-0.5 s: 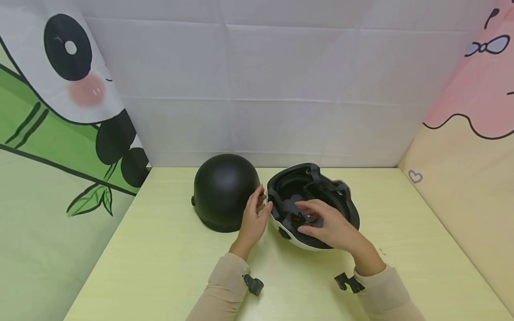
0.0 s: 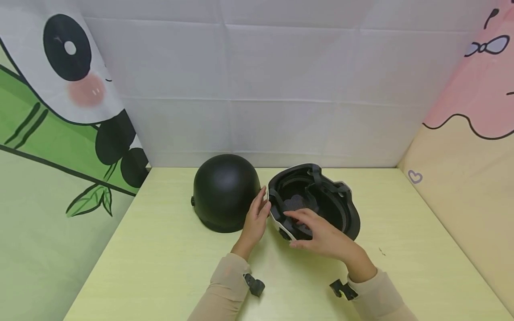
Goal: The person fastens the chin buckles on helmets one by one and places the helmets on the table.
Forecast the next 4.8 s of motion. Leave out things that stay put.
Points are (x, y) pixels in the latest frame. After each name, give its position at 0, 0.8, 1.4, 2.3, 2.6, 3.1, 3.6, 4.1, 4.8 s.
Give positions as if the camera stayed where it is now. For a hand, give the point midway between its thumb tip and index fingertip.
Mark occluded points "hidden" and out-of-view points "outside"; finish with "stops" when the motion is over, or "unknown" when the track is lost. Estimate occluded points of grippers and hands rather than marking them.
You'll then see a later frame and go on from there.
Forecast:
left hand: (261, 194) (262, 196) (267, 189) (277, 179) (278, 178) (273, 187) (272, 196) (273, 201) (270, 204)
right hand: (280, 228) (278, 231) (283, 225) (289, 218) (293, 217) (299, 213) (304, 210) (313, 205) (309, 204)

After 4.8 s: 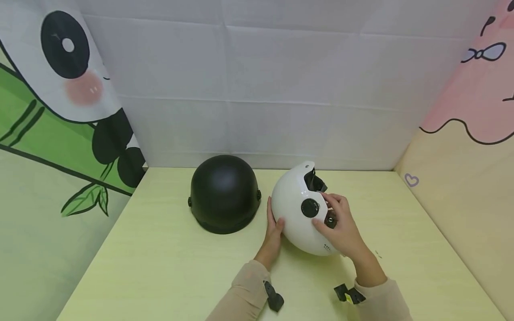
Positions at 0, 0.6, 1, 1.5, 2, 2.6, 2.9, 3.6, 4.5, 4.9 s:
white helmet: (305, 210) (309, 211) (329, 208) (326, 208) (322, 210) (323, 210) (325, 210) (323, 212) (330, 212) (333, 212)
left hand: (269, 205) (273, 204) (278, 197) (281, 198) (283, 200) (285, 202) (288, 198) (295, 193) (281, 197) (286, 202)
right hand: (308, 206) (292, 212) (296, 212) (303, 208) (310, 204) (323, 197) (330, 196) (338, 197) (352, 197) (354, 194)

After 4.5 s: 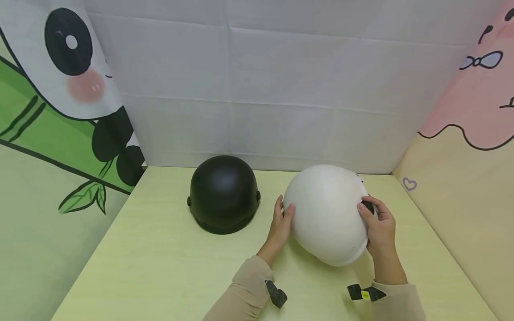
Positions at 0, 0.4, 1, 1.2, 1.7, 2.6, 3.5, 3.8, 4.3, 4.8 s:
white helmet: (328, 214) (332, 214) (330, 212) (328, 212) (333, 214) (338, 220) (345, 217) stops
left hand: (280, 198) (285, 203) (287, 203) (287, 202) (301, 201) (317, 208) (326, 206) (326, 205) (325, 207) (308, 205)
right hand: (351, 200) (353, 196) (346, 192) (345, 190) (352, 197) (359, 210) (367, 206) (368, 206) (370, 205) (363, 201)

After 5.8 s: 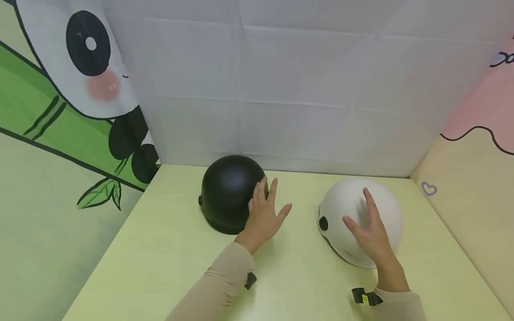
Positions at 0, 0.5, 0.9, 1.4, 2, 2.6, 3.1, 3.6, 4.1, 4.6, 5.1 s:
left hand: (276, 191) (261, 185) unknown
right hand: (346, 202) (327, 202) (304, 201) (291, 201) (268, 201) (260, 201) (256, 201) (255, 201) (253, 200) (255, 196) (257, 189)

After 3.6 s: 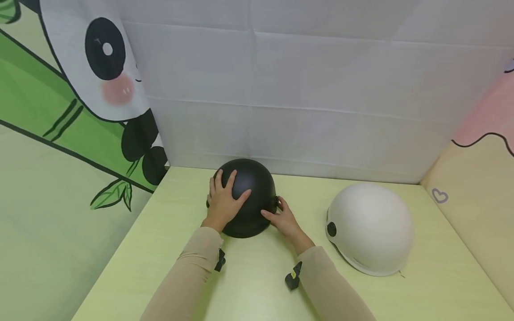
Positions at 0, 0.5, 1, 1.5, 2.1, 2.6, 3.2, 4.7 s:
black helmet: (243, 198) (242, 198) (245, 197) (248, 193) (252, 188) stops
right hand: (264, 203) (261, 202) (263, 197) (266, 190) (268, 181) (268, 177) (264, 176) (260, 180)

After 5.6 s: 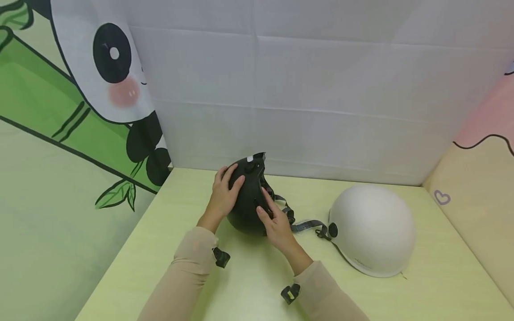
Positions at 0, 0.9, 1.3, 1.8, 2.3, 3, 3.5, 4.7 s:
black helmet: (251, 195) (251, 196) (249, 199) (247, 202) (251, 200) (257, 206) stops
left hand: (233, 170) (227, 168) (233, 162) (235, 176) (227, 189) (219, 201) (221, 203) (228, 200)
right hand: (253, 197) (243, 204) (237, 212) (231, 218) (239, 221) (268, 213) (281, 215) (304, 229)

